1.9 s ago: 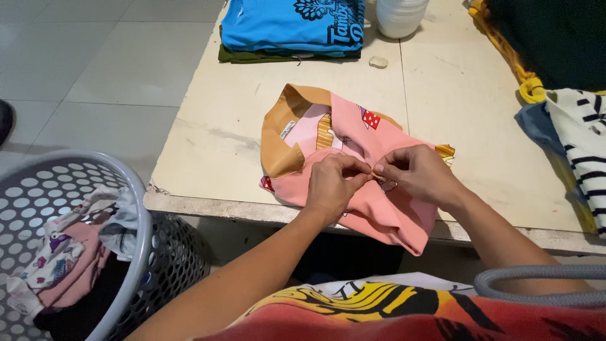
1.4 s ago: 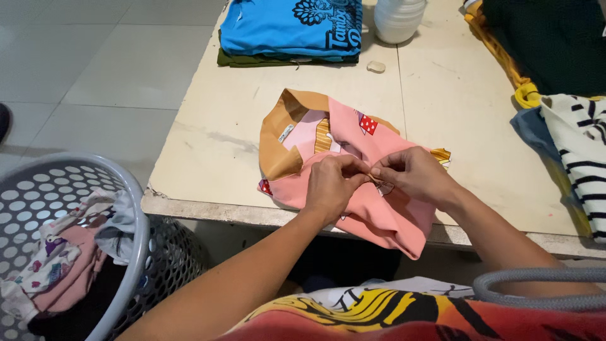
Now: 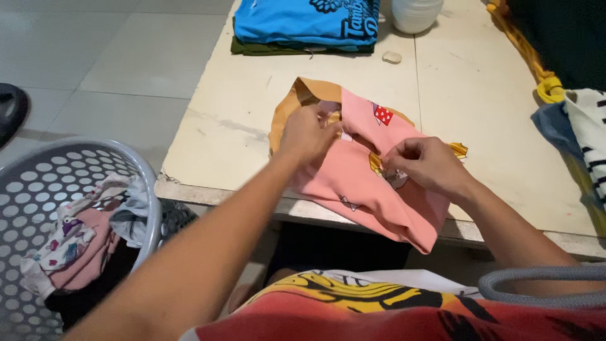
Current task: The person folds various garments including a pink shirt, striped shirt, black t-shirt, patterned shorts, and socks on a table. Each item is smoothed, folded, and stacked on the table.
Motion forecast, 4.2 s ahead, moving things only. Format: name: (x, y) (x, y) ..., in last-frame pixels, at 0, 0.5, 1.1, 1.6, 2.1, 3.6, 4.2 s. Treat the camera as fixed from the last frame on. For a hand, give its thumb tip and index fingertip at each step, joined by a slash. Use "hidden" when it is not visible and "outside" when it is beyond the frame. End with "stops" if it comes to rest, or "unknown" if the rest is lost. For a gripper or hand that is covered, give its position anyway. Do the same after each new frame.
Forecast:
pink shirt with tan collar: (362, 159) (367, 156) (374, 160) (389, 160) (404, 162) (415, 162) (416, 149)
left hand: (347, 125)/(336, 113) (340, 113)/(333, 107) (283, 168)/(284, 156) (299, 151)/(300, 144) (334, 145)/(298, 122) (398, 201)/(368, 229) (381, 149)/(361, 132)
right hand: (390, 160)/(390, 164) (394, 165)/(391, 163) (449, 173)/(452, 186) (476, 166)/(479, 172) (477, 165)/(477, 174) (498, 172)/(505, 169) outside

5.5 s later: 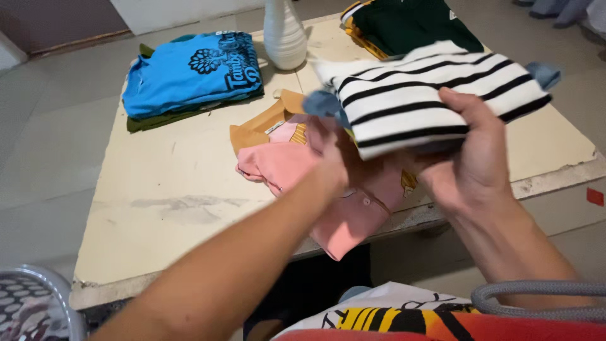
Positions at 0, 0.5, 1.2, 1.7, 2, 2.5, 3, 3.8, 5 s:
pink shirt with tan collar: (331, 180) (331, 180) (331, 180) (331, 180) (331, 180) (331, 180) (331, 180) (331, 180) (332, 100)
stack of folded clothes with striped shirt on top: (431, 99) (316, 80) (307, 196) (300, 198) (302, 195) (309, 188) (298, 181) (294, 170) (412, 154)
black t-shirt: hidden hidden hidden hidden (163, 199) outside stops
left hand: (363, 121)/(390, 122) (225, 48)/(272, 37) (243, 118)/(284, 117) (257, 139)/(236, 124) (263, 194)/(248, 165) (264, 164)/(245, 128) (347, 237)/(337, 204) (332, 208)/(339, 167) (361, 160)/(315, 134)
right hand: (449, 95)/(423, 82) (374, 102)/(350, 90) (377, 190)/(369, 205) (360, 189)/(377, 165) (342, 192)/(355, 178) (359, 166)/(368, 150) (395, 205)/(399, 198) (392, 148)/(393, 148) (475, 172)/(489, 167)

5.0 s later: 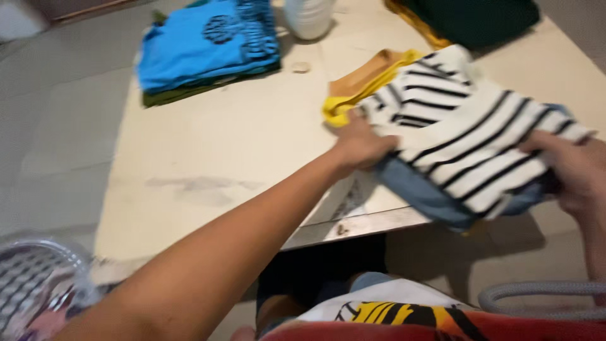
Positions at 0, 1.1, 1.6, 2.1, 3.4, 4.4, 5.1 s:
pink shirt with tan collar: (369, 72) (457, 71) hidden hidden hidden hidden hidden
stack of folded clothes with striped shirt on top: (459, 133) (558, 90) hidden hidden hidden hidden hidden
black t-shirt: outside outside outside outside (7, 313) (323, 117) (292, 153)
left hand: (399, 139)/(349, 109) (444, 104)/(430, 84) (178, 168)/(172, 149) outside (9, 297)/(12, 304) (149, 154)/(147, 163) (178, 158)/(185, 147)
right hand: (525, 156)/(540, 152) (529, 107)/(579, 65) (183, 215)/(173, 160) (103, 320)/(80, 311) outside/(24, 283) (412, 110)/(407, 92) (379, 144)/(382, 126)

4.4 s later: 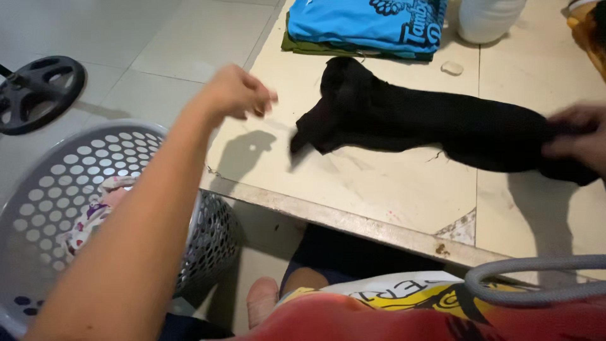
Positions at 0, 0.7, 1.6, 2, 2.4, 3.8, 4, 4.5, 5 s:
black t-shirt: (436, 121) (420, 147) (434, 102) (406, 156) (402, 160) (386, 139) (386, 145) (398, 142) (386, 142)
left hand: (275, 98)/(267, 105) (299, 111)/(304, 103) outside (302, 121)/(265, 103) (284, 133)/(262, 110) (268, 102)/(277, 96) (338, 123)/(342, 99) (285, 178)/(239, 166) (259, 172)/(228, 151)
right hand: (546, 149)/(549, 127) (509, 173)/(518, 155) (561, 80)/(547, 80) (537, 145)/(563, 135) (523, 127)/(544, 94) (489, 134)/(496, 104) (400, 137)/(410, 114) (479, 194)/(506, 181) (511, 206)/(504, 200)

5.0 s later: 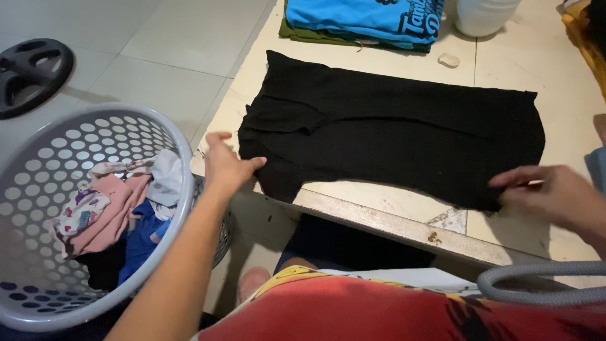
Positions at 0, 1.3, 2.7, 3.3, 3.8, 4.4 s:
black t-shirt: (388, 133) (361, 132) (382, 124) (406, 137) (391, 131) (376, 124)
left hand: (259, 158)/(229, 136) (404, 131)/(403, 145) (467, 113)/(447, 105) (364, 103)/(355, 97) (327, 35)/(362, 48) (310, 79)/(353, 95)
right hand: (509, 199)/(502, 194) (484, 149)/(484, 150) (404, 80)/(381, 84) (426, 56)/(393, 65) (407, 81)/(367, 98) (492, 28)/(463, 52)

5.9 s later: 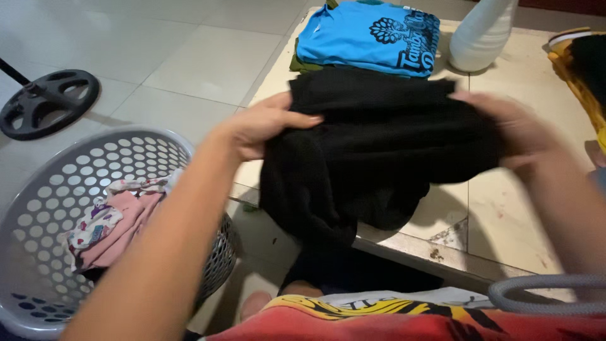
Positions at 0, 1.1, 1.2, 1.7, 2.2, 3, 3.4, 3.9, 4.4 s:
black t-shirt: (365, 147) (339, 154) (346, 149) (334, 150) (347, 160) (348, 154) (382, 138) (353, 152) (414, 167)
left hand: (325, 118)/(332, 102) (269, 118)/(312, 145) (295, 140)/(312, 146) (259, 123)/(283, 120) (339, 174)/(332, 158) (363, 156)/(374, 113) (246, 87)/(290, 89) (235, 45)/(242, 45) (261, 57)/(263, 67)
right hand: (464, 94)/(449, 105) (445, 109)/(438, 106) (399, 145)/(397, 151) (445, 92)/(433, 94) (426, 121)/(422, 113) (382, 168)/(363, 176) (510, 83)/(505, 94) (439, 152)/(455, 125) (513, 82)/(517, 83)

